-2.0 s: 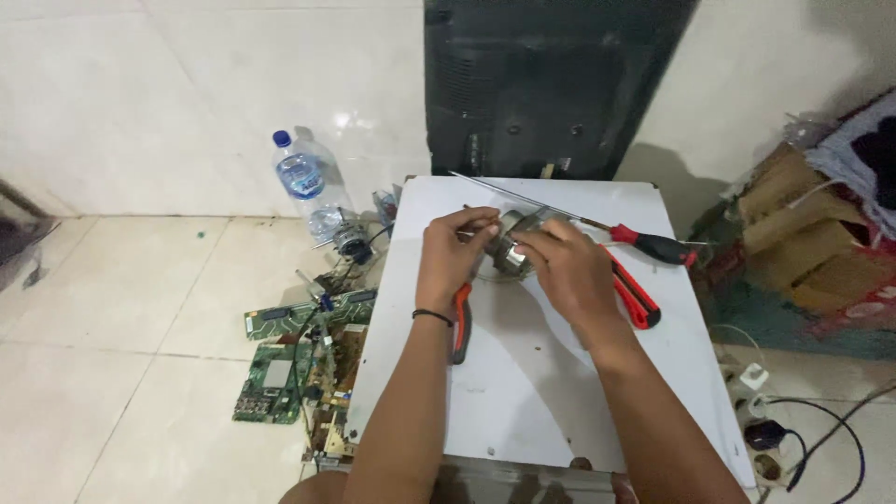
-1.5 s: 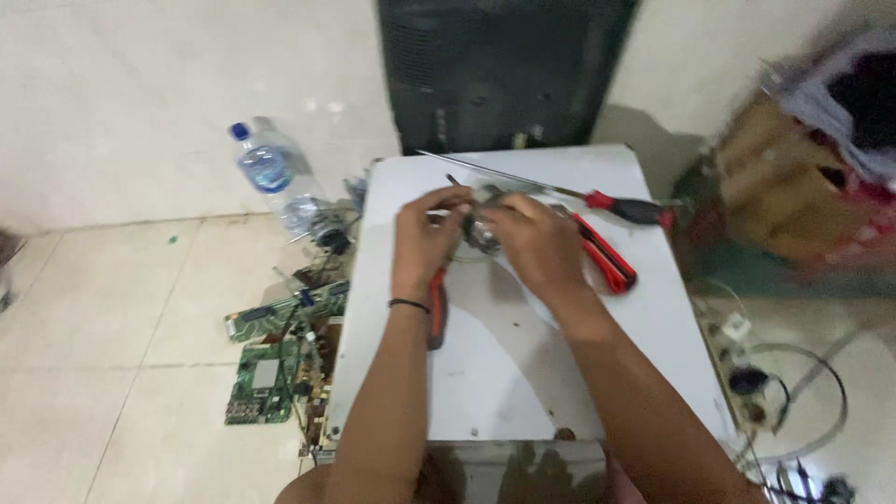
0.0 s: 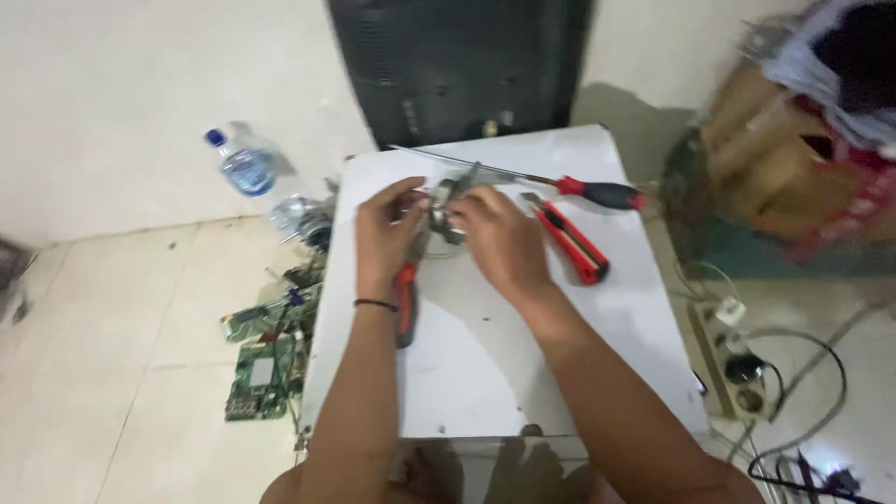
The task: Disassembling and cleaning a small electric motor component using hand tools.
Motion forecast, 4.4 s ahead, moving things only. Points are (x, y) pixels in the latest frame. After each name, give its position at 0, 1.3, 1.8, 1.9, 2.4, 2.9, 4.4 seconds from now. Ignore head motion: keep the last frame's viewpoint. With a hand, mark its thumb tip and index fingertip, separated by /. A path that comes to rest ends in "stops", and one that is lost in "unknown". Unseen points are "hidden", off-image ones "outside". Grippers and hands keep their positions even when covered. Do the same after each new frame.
small silver electric motor: (447, 211) (516, 216) stops
left hand: (423, 204)/(422, 183) (500, 262)/(492, 245) (476, 202)/(477, 207) (476, 202)/(476, 206) (491, 211)/(490, 215) (508, 223)/(512, 221) (495, 211)/(494, 204)
right hand: (456, 223)/(455, 208) (568, 198)/(574, 186) (554, 253)/(548, 243) (547, 282)/(544, 265) (538, 291)/(538, 280) (517, 231)/(518, 219) (516, 232)/(520, 221)

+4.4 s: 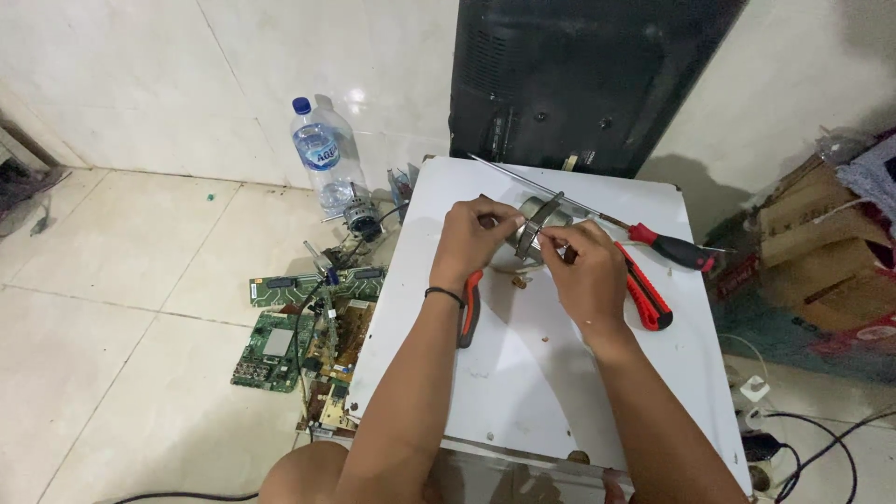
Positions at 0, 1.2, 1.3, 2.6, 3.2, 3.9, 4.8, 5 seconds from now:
left hand: (521, 221)/(519, 214) (523, 222)/(523, 209) (523, 222)/(523, 209) (523, 224)/(523, 211) (524, 226)/(525, 212) (521, 226)/(527, 206) (502, 227)/(517, 212) (493, 226)/(510, 217)

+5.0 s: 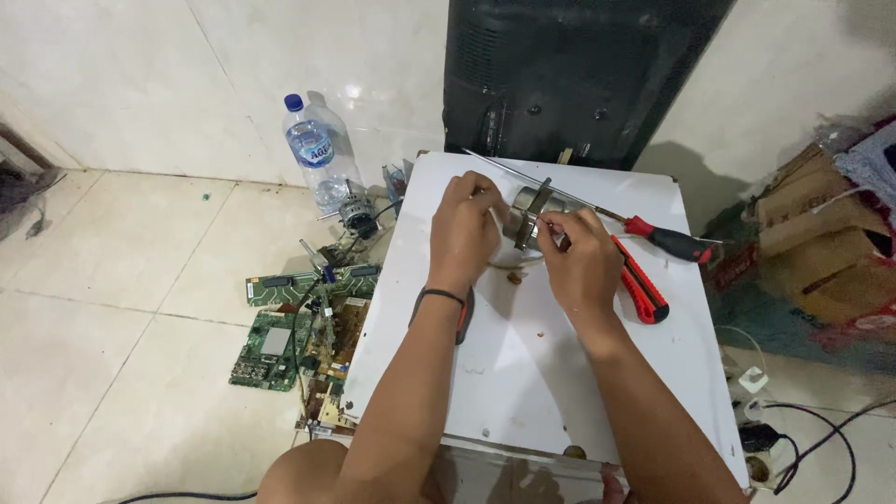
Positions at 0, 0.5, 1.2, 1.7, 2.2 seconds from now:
left hand: (488, 219)/(505, 211) (528, 216)/(524, 201) (524, 219)/(521, 197) stops
right hand: (542, 224)/(547, 217) (540, 229)/(542, 215) (622, 234)/(632, 230) (630, 243)/(651, 234) (634, 246)/(652, 227)

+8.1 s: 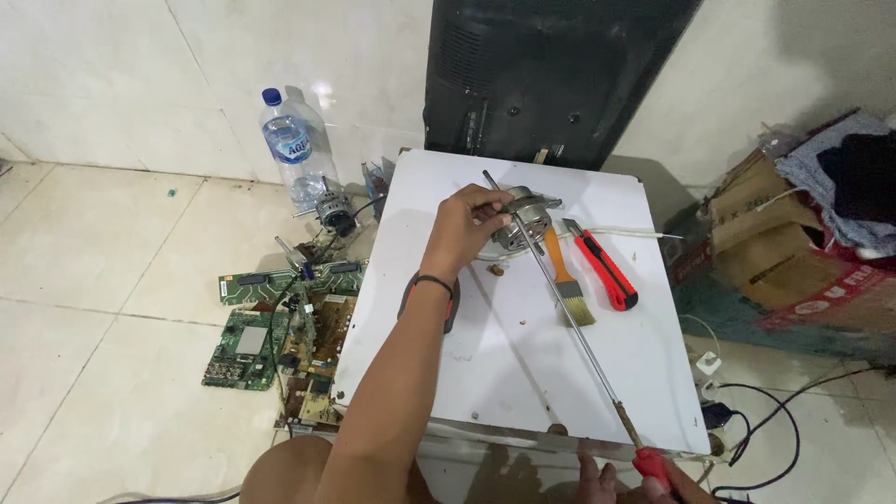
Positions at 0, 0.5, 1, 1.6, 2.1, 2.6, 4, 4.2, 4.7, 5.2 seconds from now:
small silver electric motor: (518, 218) (517, 220) (522, 222) (522, 216) (526, 218) (523, 215) (528, 215) (529, 216) (536, 223) (531, 224)
long screwdriver with red and black handle: hidden hidden (647, 353) (633, 269) (579, 191) (563, 184) (562, 174) stops
paintbrush with orange handle: (563, 277) (563, 277) (563, 277) (563, 277) (563, 277) (563, 277) (584, 194) (582, 196) (588, 195) (600, 199)
left hand: (511, 224)/(512, 197) (509, 225)/(511, 199) (512, 224)/(511, 198) (532, 244)/(511, 180) (532, 244)/(508, 189) (531, 240)/(509, 190) (534, 246)/(523, 192) (534, 245)/(524, 193) (533, 255)/(526, 195) (531, 255)/(521, 198)

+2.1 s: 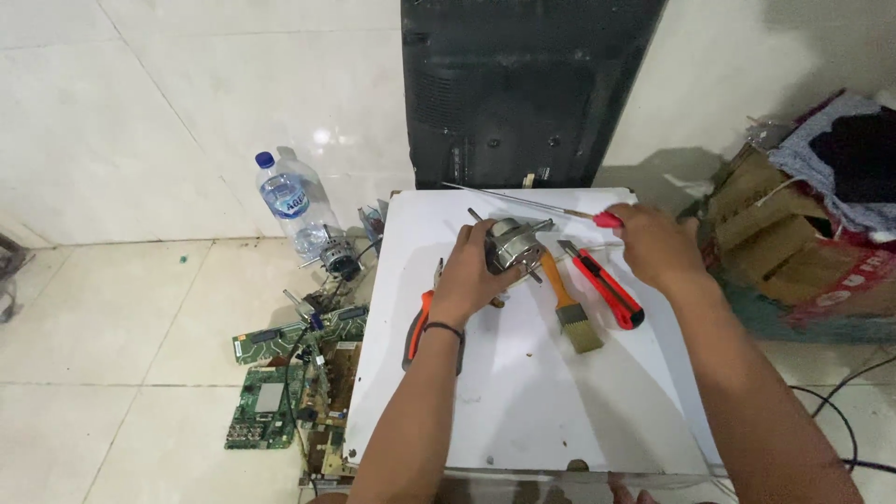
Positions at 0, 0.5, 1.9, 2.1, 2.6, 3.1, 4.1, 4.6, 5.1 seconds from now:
long screwdriver with red and black handle: (566, 211) (549, 206) (542, 201) stops
paintbrush with orange handle: (564, 301) (564, 301) (564, 220) (562, 223) (568, 221) (580, 223) (587, 227) (581, 229) (587, 224)
right hand: (623, 234)/(609, 219) (592, 231)/(591, 212) (556, 222)/(559, 214) (563, 217)/(564, 211) (562, 218)/(565, 209) (584, 218)/(586, 212) (571, 227)/(578, 219) (580, 222)/(585, 214) (590, 217)/(593, 209)

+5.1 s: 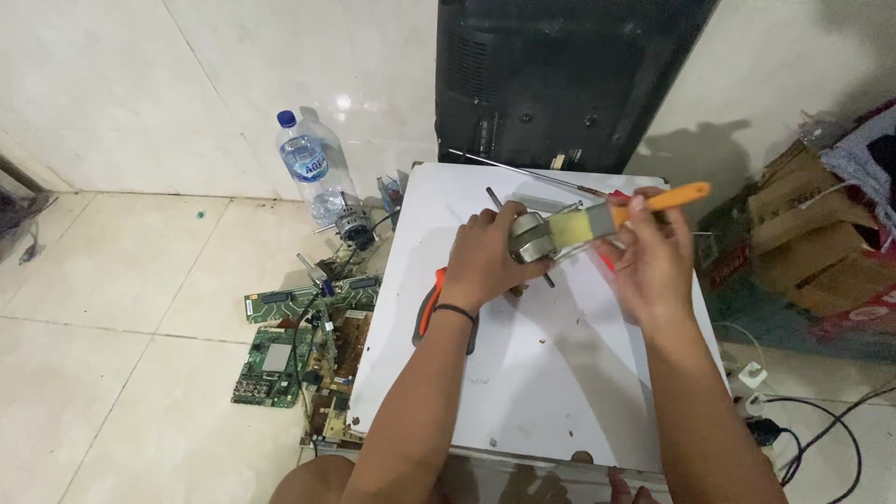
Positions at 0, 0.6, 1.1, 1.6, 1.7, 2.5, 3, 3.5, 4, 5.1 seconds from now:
paintbrush with orange handle: (624, 213) (607, 218) (617, 217) (610, 213) (621, 213) (605, 220) (617, 214) (601, 220) (599, 218) (619, 210)
left hand: (549, 269)/(524, 215) (544, 265)/(524, 213) (542, 265)/(523, 212) (544, 265)/(524, 210) (544, 264)/(524, 210) (538, 269)/(512, 214) (533, 277)/(529, 208) stops
right hand: (630, 206)/(634, 197) (618, 206)/(616, 201) (601, 212)/(610, 204) (610, 207)/(618, 199) (606, 209)/(617, 200) (610, 209)/(613, 203) (604, 211)/(612, 204) (603, 212)/(610, 205) (611, 208)/(613, 200) (610, 206)/(621, 198)

